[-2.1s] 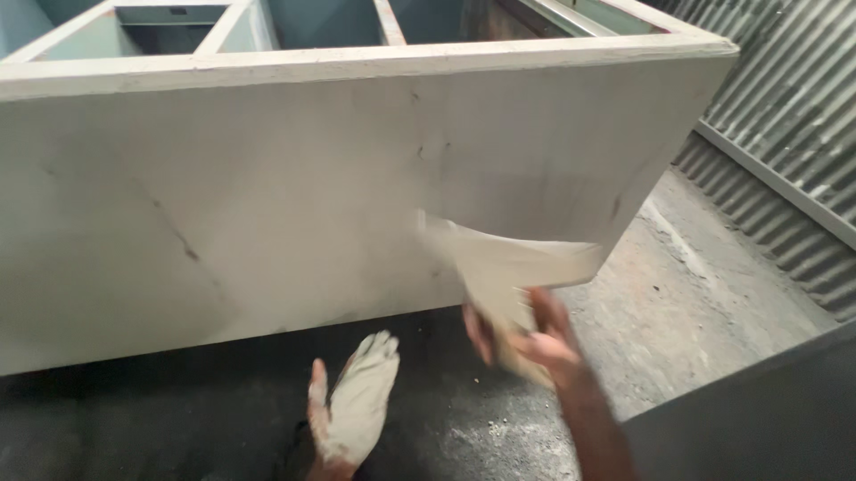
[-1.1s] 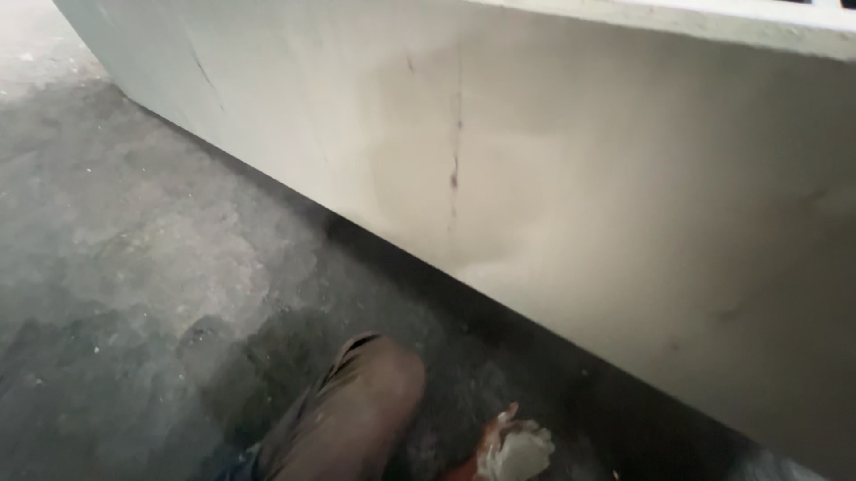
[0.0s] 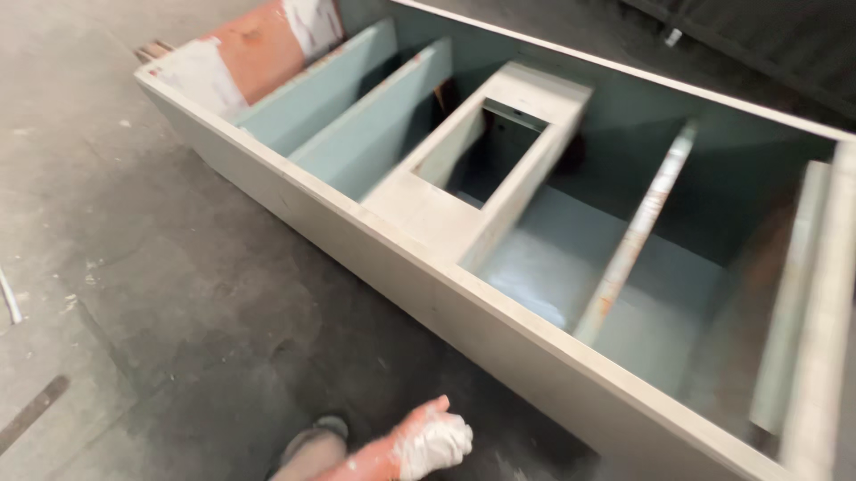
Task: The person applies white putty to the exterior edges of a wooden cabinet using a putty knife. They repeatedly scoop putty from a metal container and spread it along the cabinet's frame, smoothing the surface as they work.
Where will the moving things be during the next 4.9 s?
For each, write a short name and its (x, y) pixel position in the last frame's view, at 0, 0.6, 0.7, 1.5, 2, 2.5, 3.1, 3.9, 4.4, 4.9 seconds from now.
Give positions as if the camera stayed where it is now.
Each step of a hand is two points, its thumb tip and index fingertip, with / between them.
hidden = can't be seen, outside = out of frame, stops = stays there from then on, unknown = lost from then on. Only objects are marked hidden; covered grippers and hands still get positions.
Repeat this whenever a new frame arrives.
wide T-shaped putty knife: hidden outside outside hidden hidden outside outside outside outside (592, 423)
left hand: (440, 398)/(459, 420) outside outside unknown
right hand: (522, 407)/(505, 401) outside outside unknown

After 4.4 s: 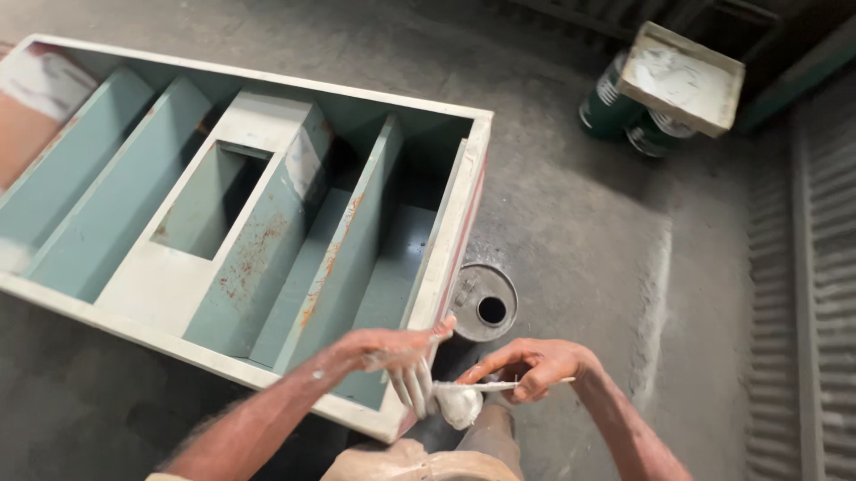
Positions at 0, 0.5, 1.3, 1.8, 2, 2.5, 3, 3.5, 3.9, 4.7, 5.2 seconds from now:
wide T-shaped putty knife: (492, 387) (512, 279) (513, 253) (502, 287) (491, 268) (479, 360) (481, 317) (425, 284) (331, 285) (326, 286) (342, 290)
left hand: (442, 321)/(422, 380) (427, 274)/(440, 260) (432, 269)/(439, 255) (421, 307)/(431, 297) (391, 366)/(397, 329) (431, 388)/(425, 339) (404, 339)/(420, 310) (445, 384)/(449, 351) (492, 388)/(495, 362) (504, 380)/(509, 354) (489, 381)/(494, 353)
right hand: (521, 398)/(475, 380) (541, 278)/(499, 271) (536, 239)/(507, 260) (518, 273)/(481, 288) (520, 264)/(479, 267) (522, 365)/(479, 356) (516, 321)/(477, 313) (448, 290)/(418, 278) (366, 298)/(342, 288) (358, 300)/(337, 295) (358, 306)/(347, 296)

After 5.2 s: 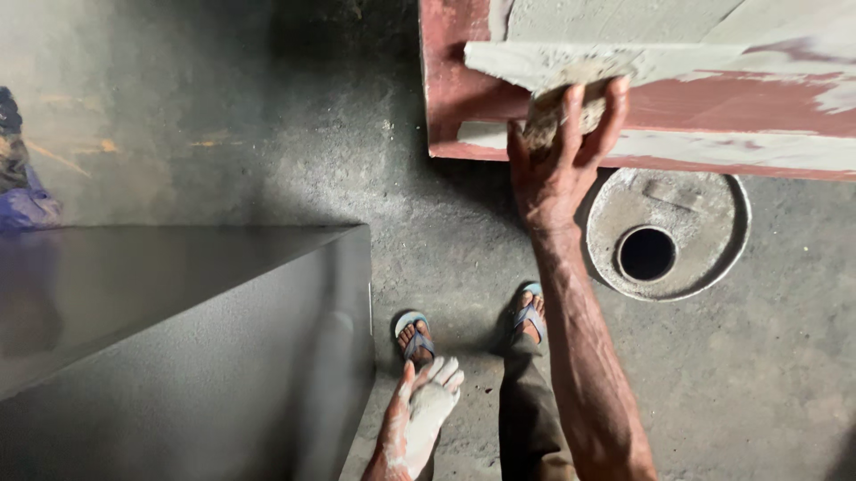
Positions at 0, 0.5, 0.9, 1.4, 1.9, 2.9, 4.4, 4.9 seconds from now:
wide T-shaped putty knife: (572, 83) (498, 318) (573, 238) (581, 69) (575, 66) (592, 203) (582, 118) (554, 369)
left hand: (405, 366)/(443, 359) (435, 250)/(475, 220) (405, 267)/(448, 242) (383, 342)/(417, 325) (383, 333)/(418, 315) (417, 248)/(442, 243) (410, 256)/(445, 248) (523, 226)/(575, 207)
right hand: (518, 126)/(578, 94) (500, 384)/(507, 317) (542, 293)/(584, 244) (522, 144)/(586, 95) (526, 146)/(563, 84) (584, 262)/(609, 200) (519, 165)/(593, 125) (557, 419)/(563, 345)

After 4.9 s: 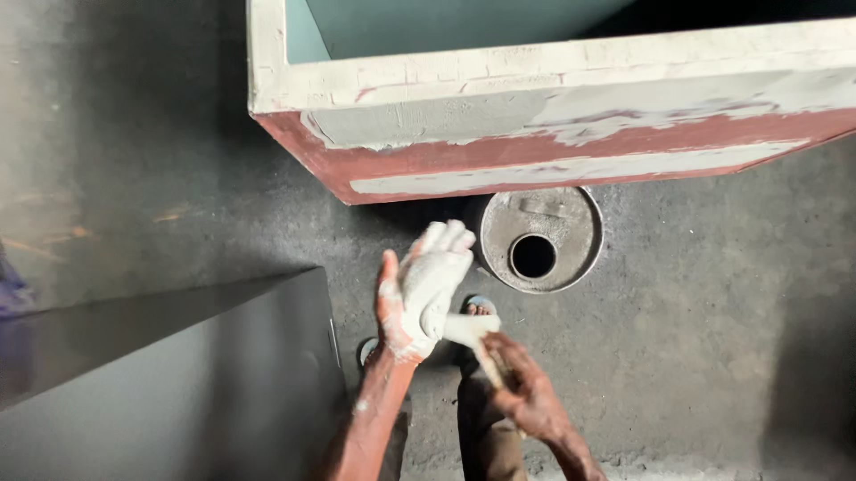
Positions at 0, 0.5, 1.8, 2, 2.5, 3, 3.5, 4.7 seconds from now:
wide T-shaped putty knife: (479, 345) (552, 319) (591, 120) (568, 134) (471, 315) (515, 318) (657, 61) (563, 306)
left hand: (387, 254)/(439, 227) (411, 239)/(459, 230) (406, 328)/(437, 325) (408, 312)/(441, 304) (413, 248)/(455, 222) (420, 194)/(509, 192) (432, 298)/(462, 297) (516, 228)/(547, 228)
right hand: (485, 382)/(484, 325) (558, 377)/(542, 313) (536, 149)/(593, 116) (517, 161)/(577, 137) (476, 380)/(481, 320) (532, 360)/(523, 297) (621, 129)/(672, 62) (592, 337)/(551, 296)

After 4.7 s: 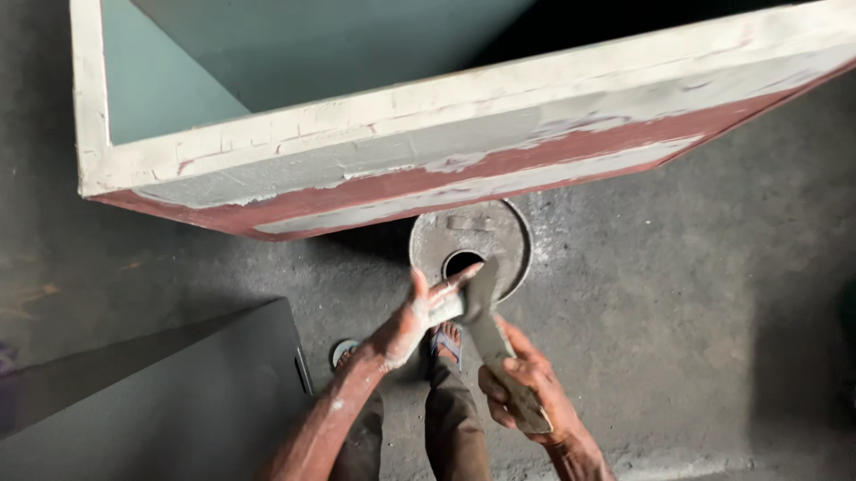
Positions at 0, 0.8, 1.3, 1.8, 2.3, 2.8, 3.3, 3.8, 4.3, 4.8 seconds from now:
wide T-shaped putty knife: (490, 337) (421, 378) (513, 370) (633, 132) (625, 134) (588, 168) (544, 337) (598, 328) (661, 121) (649, 121)
left hand: (426, 279)/(471, 266) (357, 310)/(420, 284) (434, 239)/(517, 237) (435, 361)/(463, 356) (433, 364)/(464, 358) (450, 311)/(483, 295) (464, 264)/(500, 237) (440, 244)/(513, 229) (452, 353)/(481, 351) (466, 335)/(497, 325)
right hand: (512, 366)/(482, 327) (432, 443)/(431, 375) (546, 424)/(522, 367) (602, 199)/(641, 149) (583, 192)/(631, 153) (540, 204)/(594, 173) (563, 388)/(547, 330) (586, 353)/(582, 295) (625, 183)/(671, 129) (577, 159)/(657, 125)

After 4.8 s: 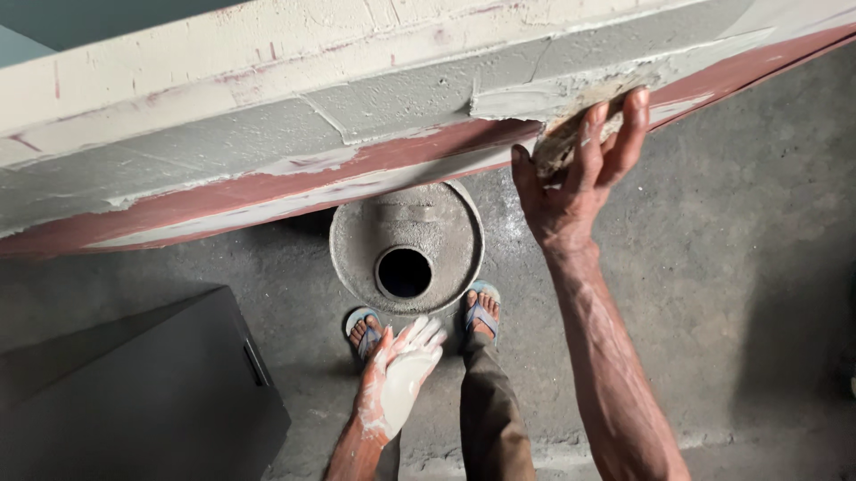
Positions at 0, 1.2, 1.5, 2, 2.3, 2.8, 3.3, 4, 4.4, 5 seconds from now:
wide T-shaped putty knife: (594, 107) (526, 341) (521, 364) (708, 77) (697, 75) (648, 102) (599, 337) (486, 372) (568, 245) (558, 176)
left hand: (386, 329)/(427, 318) (432, 243)/(494, 219) (383, 216)/(467, 213) (402, 343)/(429, 341) (403, 338)/(432, 334) (402, 340)/(432, 335) (391, 265)/(451, 252) (422, 249)/(486, 249) (370, 291)/(404, 285) (363, 327)/(396, 311)
right hand: (516, 145)/(594, 115) (502, 393)/(498, 324) (527, 387)/(515, 312) (655, 153)/(743, 83) (635, 148)/(729, 77) (559, 124)/(665, 103) (617, 397)/(593, 312) (505, 420)/(494, 352) (537, 307)/(586, 247) (516, 239)/(567, 197)

